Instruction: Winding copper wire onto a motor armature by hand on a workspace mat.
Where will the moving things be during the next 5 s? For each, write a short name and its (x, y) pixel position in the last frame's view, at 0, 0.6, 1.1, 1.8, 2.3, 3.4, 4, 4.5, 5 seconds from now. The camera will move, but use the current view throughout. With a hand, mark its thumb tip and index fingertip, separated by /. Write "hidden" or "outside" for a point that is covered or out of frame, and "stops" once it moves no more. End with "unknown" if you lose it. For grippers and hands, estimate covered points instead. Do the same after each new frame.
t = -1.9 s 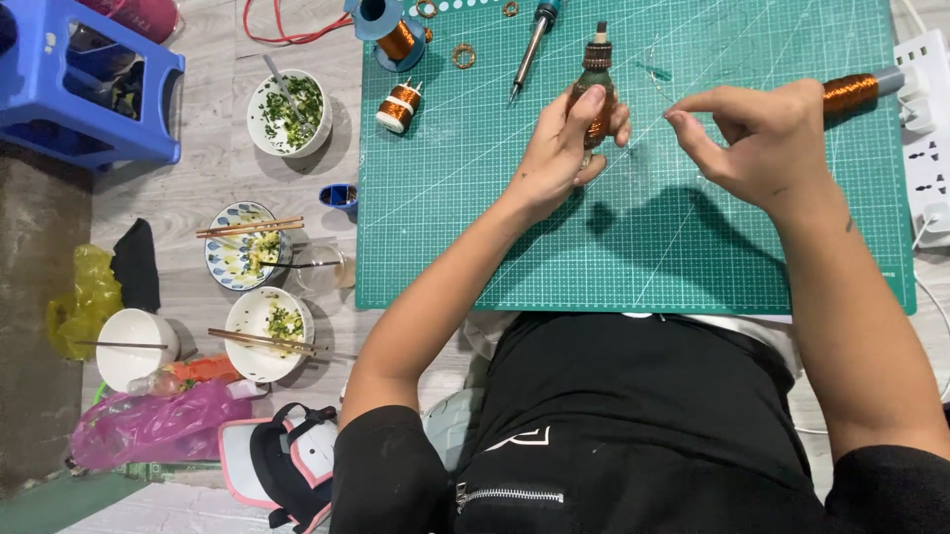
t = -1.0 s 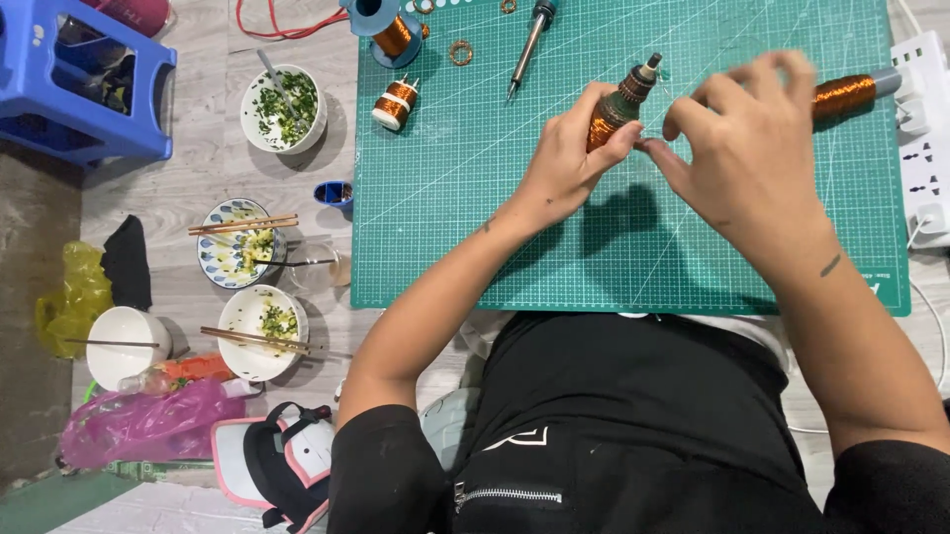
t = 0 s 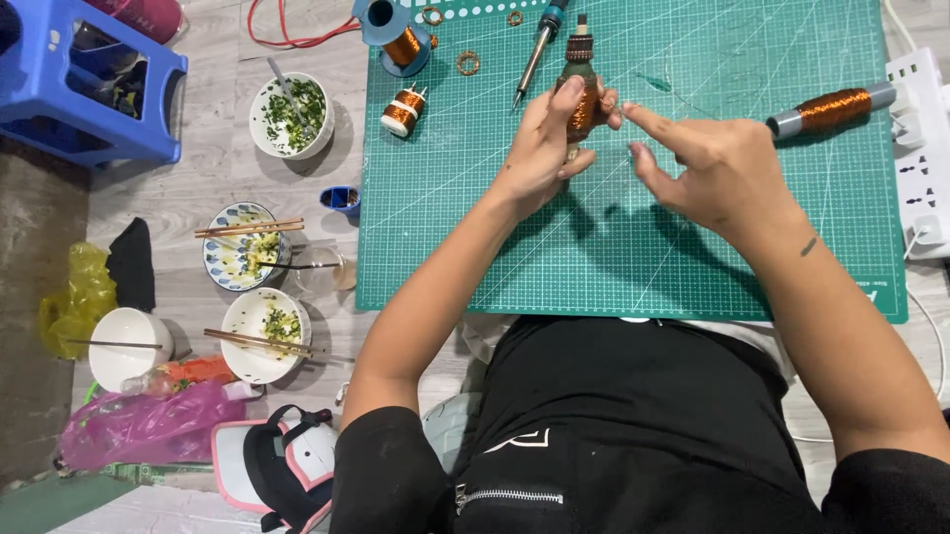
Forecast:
green armature wound with copper wire: (579, 92) (598, 103) (613, 124) (593, 97) (598, 97) (617, 124) (603, 106) stops
left hand: (582, 81)/(607, 92) (607, 103)/(622, 124) (630, 140)/(625, 133) (606, 96)/(611, 118) (608, 98)/(622, 115) (623, 119)/(637, 143) (607, 103)/(632, 115) (620, 108)/(633, 127) (618, 107)/(628, 126)
right hand: (647, 136)/(632, 103) (680, 132)/(647, 132) (657, 138)/(682, 141) (660, 139)/(614, 126) (650, 124)/(640, 116) (663, 103)/(672, 98) (663, 134)/(657, 127) (688, 104)/(687, 97) (761, 72)/(725, 63)

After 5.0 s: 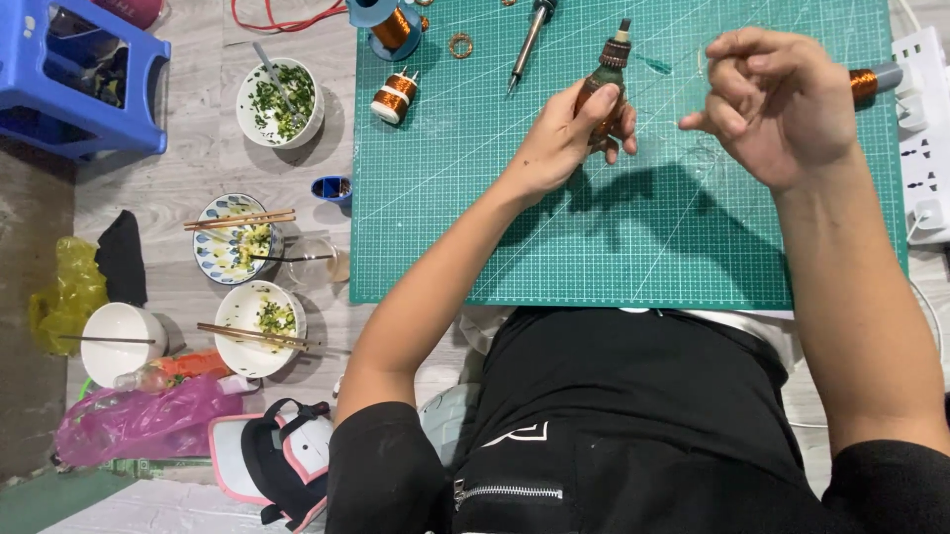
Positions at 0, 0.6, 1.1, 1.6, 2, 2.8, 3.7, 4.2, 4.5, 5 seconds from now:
green armature wound with copper wire: (603, 92) (605, 94) (604, 93) (602, 86) (578, 86) (569, 92) (609, 124) (609, 122) (592, 116) (590, 119)
left hand: (613, 93)/(624, 111) (618, 96)/(622, 118) (614, 96)/(621, 114) (614, 86)/(618, 115) (595, 84)/(605, 98) (603, 114)/(591, 120) (645, 139)/(638, 143) (645, 141)/(643, 138) (627, 138)/(625, 123) (637, 145)/(622, 134)
right hand: (761, 53)/(724, 43) (736, 38)/(741, 45) (724, 73)/outside (734, 67)/(757, 128) (677, 178)/(708, 217) (770, 191)/(789, 234) (639, 188)/(654, 139) (665, 161)/(656, 132) (670, 149)/(664, 135) (680, 148)/(681, 140)

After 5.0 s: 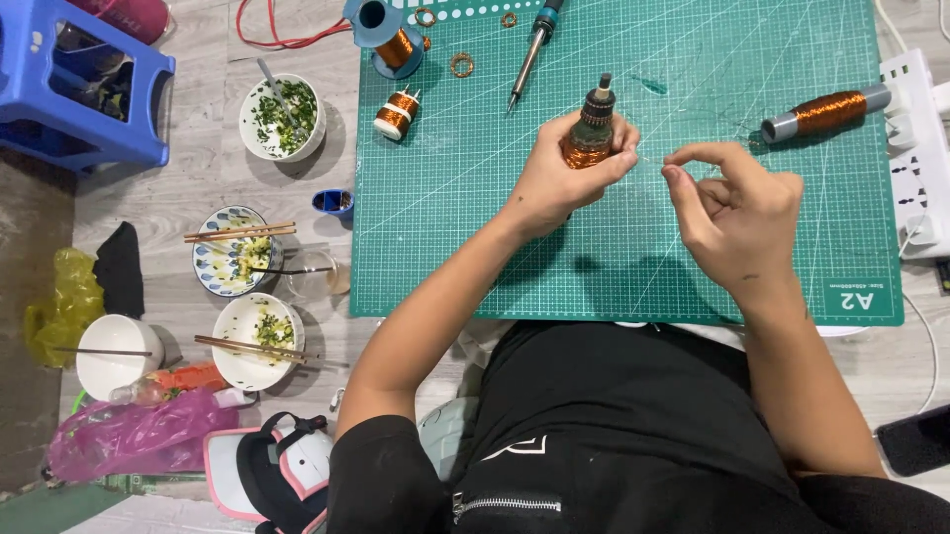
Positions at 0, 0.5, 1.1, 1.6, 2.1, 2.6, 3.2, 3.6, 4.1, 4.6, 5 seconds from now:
green armature wound with copper wire: (589, 138) (588, 147) (598, 151) (594, 139) (616, 162) (617, 164) (614, 166) (612, 150) (594, 138) (625, 188) (661, 265)
left hand: (634, 164)/(620, 152) (633, 179)/(614, 163) (633, 187)/(620, 175) (623, 174)/(616, 163) (637, 199)/(638, 178) (638, 198)/(634, 182) (632, 203)/(635, 190) (624, 179)/(628, 165) (605, 176)/(602, 160) (612, 195)/(604, 174) (642, 243)/(635, 227)
right hand: (675, 167)/(676, 160) (669, 174)/(670, 170) (670, 191)/(667, 178) (652, 235)/(657, 204) (656, 199)/(657, 188) (657, 198)/(666, 191) (676, 182)/(668, 187) (649, 209)/(646, 208) (658, 224)/(645, 220) (660, 274)/(652, 252) (697, 210)/(685, 203)

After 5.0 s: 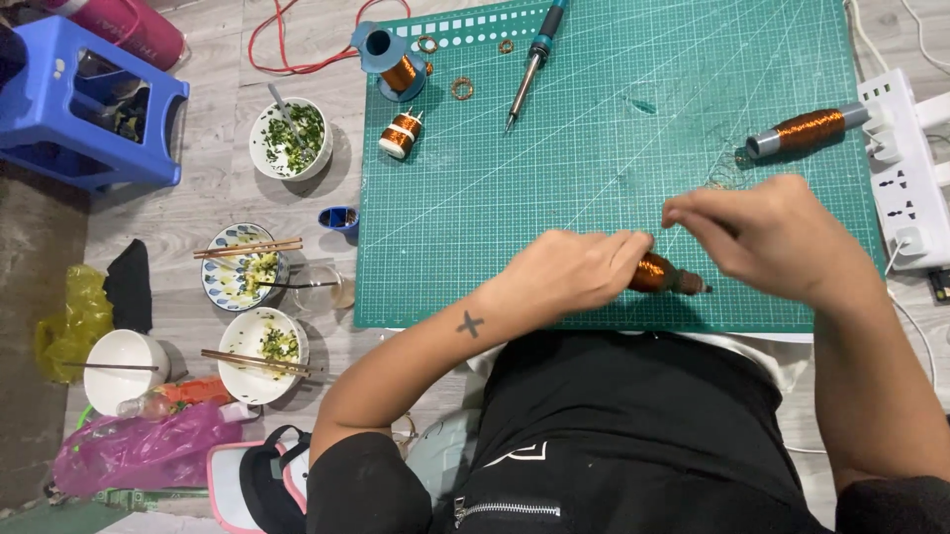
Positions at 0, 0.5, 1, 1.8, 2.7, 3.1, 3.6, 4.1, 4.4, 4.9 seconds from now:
green armature wound with copper wire: (653, 274) (612, 209) (630, 261) (569, 138) (574, 142) (565, 124) (538, 102) (574, 136) (568, 132) (554, 119)
left hand: (634, 254)/(626, 238) (595, 213)/(582, 188) (602, 247)/(624, 207) (611, 154)/(606, 142) (599, 164)/(598, 160) (588, 153)/(586, 148) (572, 126)/(562, 126) (599, 163)/(588, 158) (590, 159)/(587, 154) (578, 146)/(565, 144)
right hand: (686, 222)/(674, 215) (621, 271)/(630, 294) (667, 254)/(650, 243) (665, 166)/(651, 172) (625, 166)/(620, 154) (615, 170)/(619, 167) (623, 211)/(612, 179) (594, 185)/(599, 180) (602, 164)/(585, 171) (606, 200)/(591, 195)

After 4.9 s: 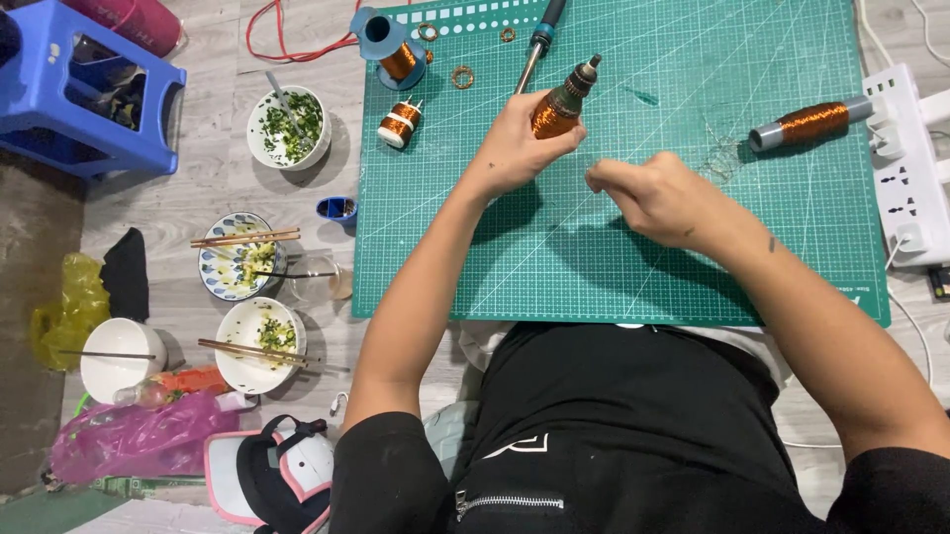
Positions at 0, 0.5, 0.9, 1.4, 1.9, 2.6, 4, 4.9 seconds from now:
green armature wound with copper wire: (560, 108) (568, 116) (575, 121) (565, 107) (559, 105) (611, 196) (567, 186) (590, 251)
left hand: (584, 135)/(570, 134) (591, 142)/(579, 138) (596, 147)/(592, 140) (588, 131)/(580, 132) (581, 128)/(568, 128) (582, 207)/(595, 172) (547, 207)/(539, 165) (544, 253)/(570, 220)
right hand: (612, 191)/(596, 186) (609, 173)/(593, 175) (596, 159)/(605, 134) (597, 156)/(617, 145) (606, 180)/(587, 186) (647, 154)/(638, 161) (588, 222)/(575, 233) (622, 183)/(608, 189)

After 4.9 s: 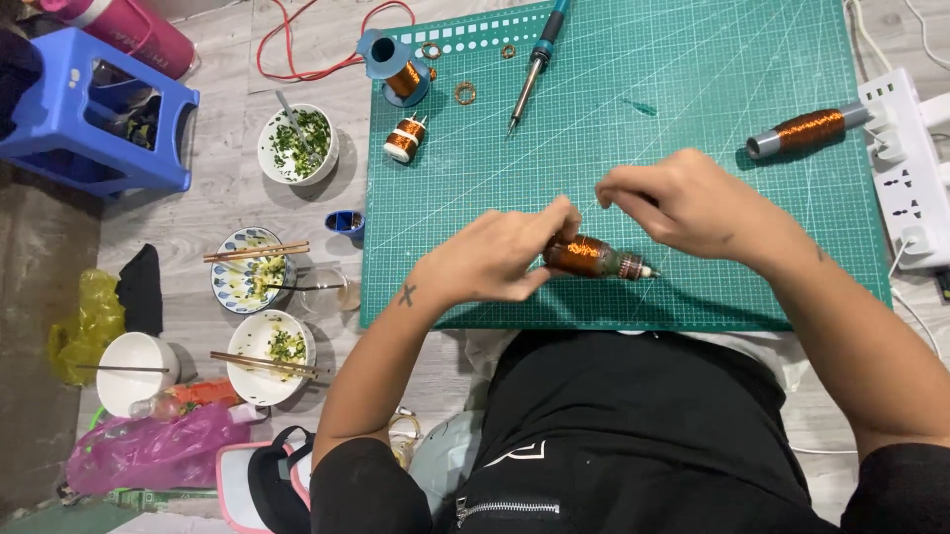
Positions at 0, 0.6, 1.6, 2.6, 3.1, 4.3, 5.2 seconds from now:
green armature wound with copper wire: (589, 258) (596, 219) (581, 188) (577, 182) (562, 155) (594, 190) (546, 143)
left hand: (544, 261)/(569, 228) (561, 229)/(576, 195) (554, 211)/(575, 162) (581, 202)/(579, 160) (571, 164)/(579, 164) (609, 208)/(605, 173) (550, 149)/(563, 151)
right hand: (620, 190)/(606, 196) (628, 215)/(591, 212) (612, 183)/(627, 194) (624, 158)/(607, 158) (619, 157)/(622, 151) (613, 184)/(606, 171) (642, 202)/(636, 184)

